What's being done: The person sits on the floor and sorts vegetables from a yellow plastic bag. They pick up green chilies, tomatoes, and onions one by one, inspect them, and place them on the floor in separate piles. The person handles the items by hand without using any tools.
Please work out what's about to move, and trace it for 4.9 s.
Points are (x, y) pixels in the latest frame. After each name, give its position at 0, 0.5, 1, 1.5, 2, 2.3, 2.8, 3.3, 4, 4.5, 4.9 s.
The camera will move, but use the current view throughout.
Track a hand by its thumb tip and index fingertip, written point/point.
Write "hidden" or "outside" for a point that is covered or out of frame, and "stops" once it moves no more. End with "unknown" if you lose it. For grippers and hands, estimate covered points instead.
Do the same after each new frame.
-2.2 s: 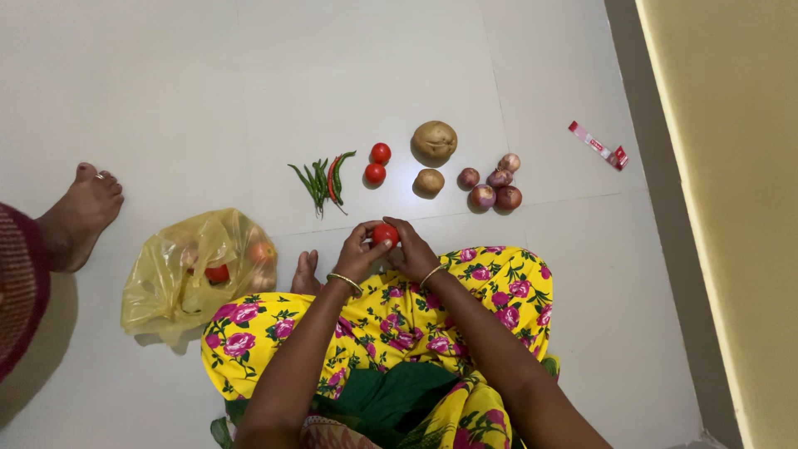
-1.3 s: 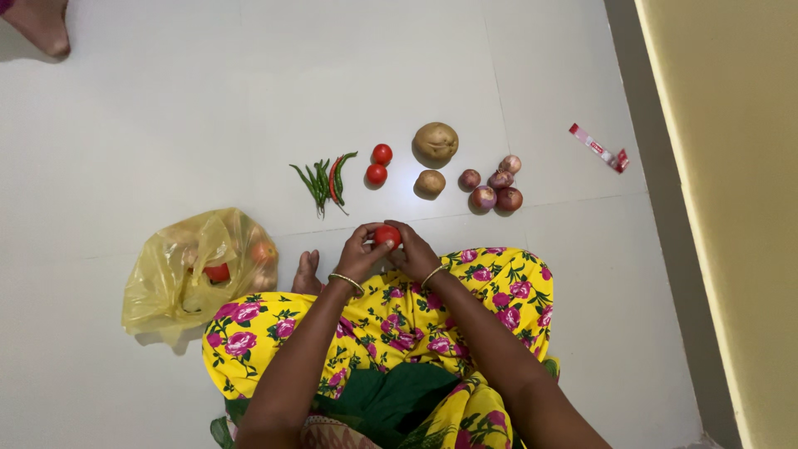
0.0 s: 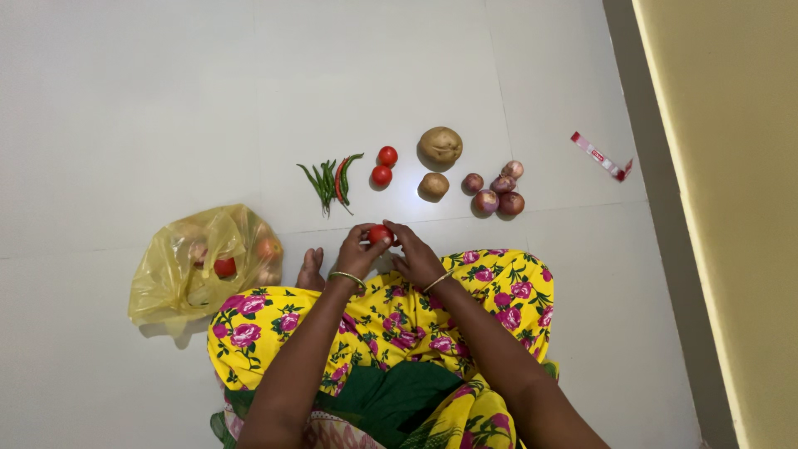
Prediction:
left hand: (387, 241)/(375, 227) (387, 239)/(376, 226) (391, 245)/(384, 233) (379, 231)/(371, 220) (392, 245)/(387, 229) (386, 237)/(377, 221) (394, 246)/(387, 228) (376, 231)/(367, 220) (378, 229)/(368, 214) (394, 246)/(386, 222) (372, 226)/(368, 219)

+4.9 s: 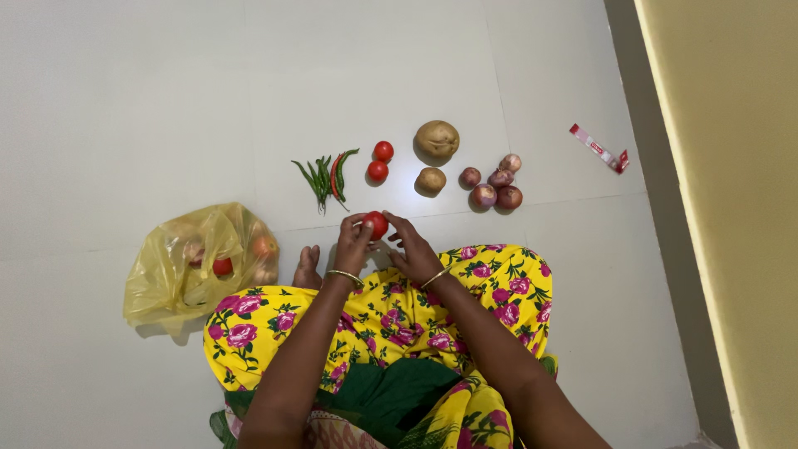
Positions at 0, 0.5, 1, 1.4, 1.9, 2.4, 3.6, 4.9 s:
red tomato: (375, 224) (385, 235) (381, 235) (380, 233) (374, 233) (375, 228) (376, 226) (391, 233)
left hand: (369, 223)/(365, 216) (376, 229)/(381, 222) (388, 238)/(384, 225) (382, 237)/(374, 221) (376, 231)/(374, 218) (374, 225)/(369, 215) (380, 230)/(374, 214) (391, 242)/(386, 220)

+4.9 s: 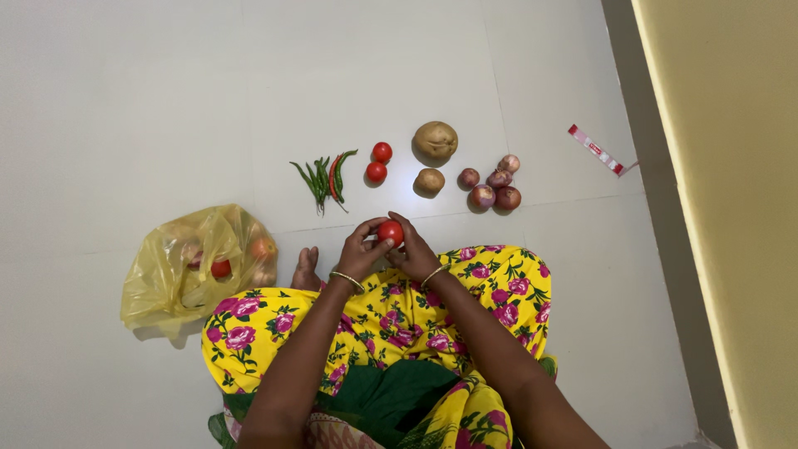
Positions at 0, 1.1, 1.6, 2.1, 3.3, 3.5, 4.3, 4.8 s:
red tomato: (390, 233) (373, 224) (385, 230) (378, 231) (389, 236) (389, 232) (388, 230) (378, 227)
left hand: (391, 242)/(386, 220) (376, 229)/(365, 214) (384, 237)/(375, 217) (382, 239)/(372, 220) (390, 244)/(383, 223) (388, 240)/(381, 220) (386, 238)/(381, 217) (377, 233)/(370, 214)

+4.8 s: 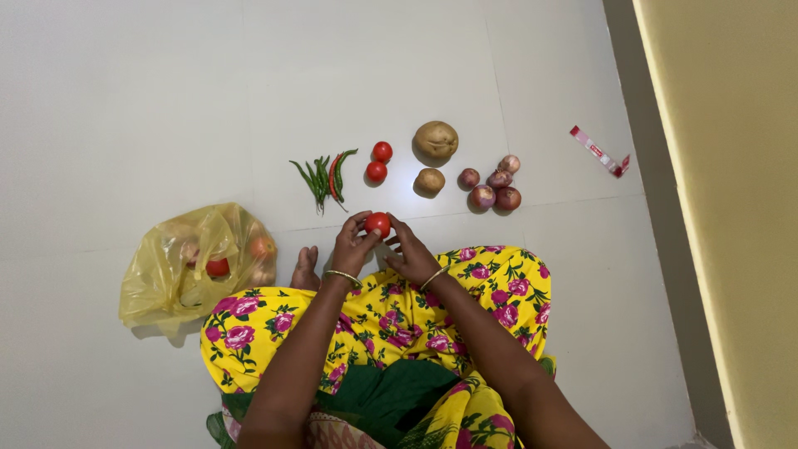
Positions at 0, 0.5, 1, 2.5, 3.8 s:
red tomato: (378, 226) (381, 226) (389, 231) (374, 228) (357, 184)
left hand: (377, 232)/(370, 213) (382, 233)/(375, 212) (386, 239)/(383, 218) (379, 235)/(366, 216) (365, 190)/(350, 173)
right hand: (386, 260)/(389, 213) (386, 260)/(388, 219) (388, 260)/(395, 213) (387, 265)/(382, 232) (389, 267)/(375, 244)

